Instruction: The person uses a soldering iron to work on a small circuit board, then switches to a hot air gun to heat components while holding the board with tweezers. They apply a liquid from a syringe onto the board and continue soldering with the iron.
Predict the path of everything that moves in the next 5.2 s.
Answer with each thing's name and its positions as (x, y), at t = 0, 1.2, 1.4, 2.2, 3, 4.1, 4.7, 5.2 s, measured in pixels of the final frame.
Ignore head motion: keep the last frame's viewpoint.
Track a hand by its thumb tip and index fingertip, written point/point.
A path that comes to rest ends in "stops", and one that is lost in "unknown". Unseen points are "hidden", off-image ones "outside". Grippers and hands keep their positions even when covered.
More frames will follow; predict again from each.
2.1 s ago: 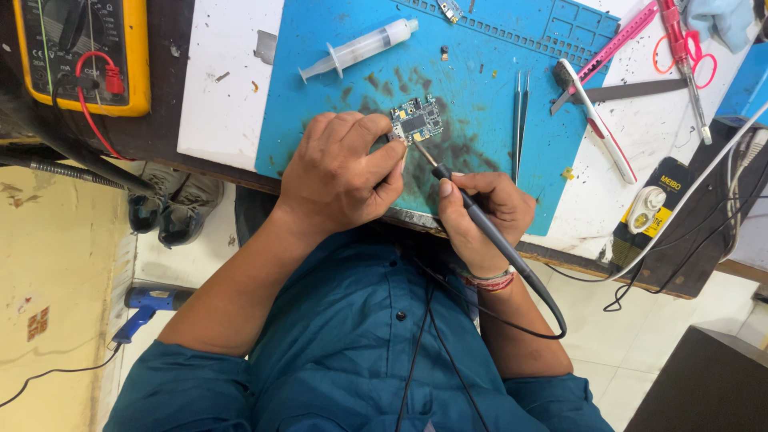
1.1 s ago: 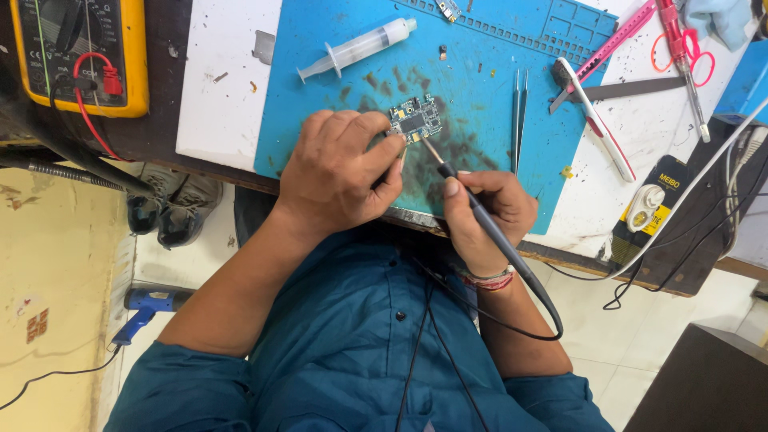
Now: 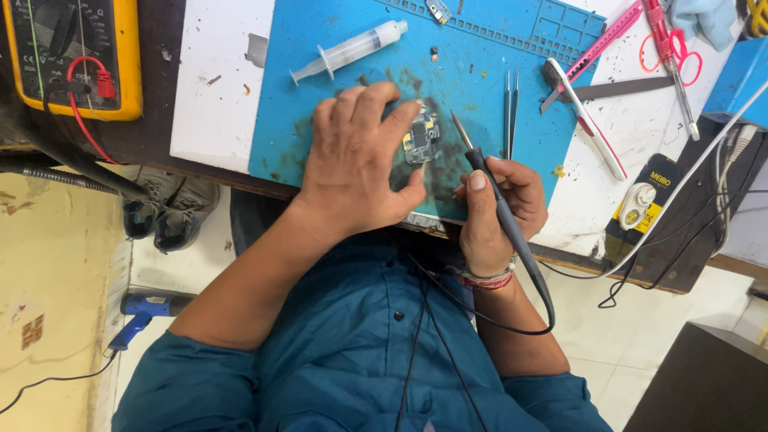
left hand: (417, 173)/(411, 106) (409, 173)/(400, 144) stops
right hand: (478, 172)/(492, 159) (445, 165)/(453, 164) stops

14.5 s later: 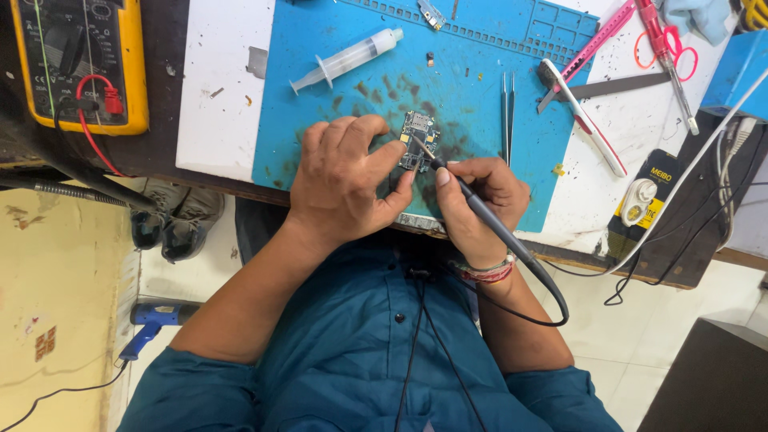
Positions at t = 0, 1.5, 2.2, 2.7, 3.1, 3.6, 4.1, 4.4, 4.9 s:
left hand: (407, 174)/(396, 150) (362, 13)/outside (412, 174)/(391, 131) unknown
right hand: (445, 170)/(453, 168) (449, 157)/(458, 156) (442, 157)/(454, 152) (445, 157)/(457, 153) (451, 161)/(463, 156) (443, 170)/(453, 169) (440, 160)/(452, 159) stops

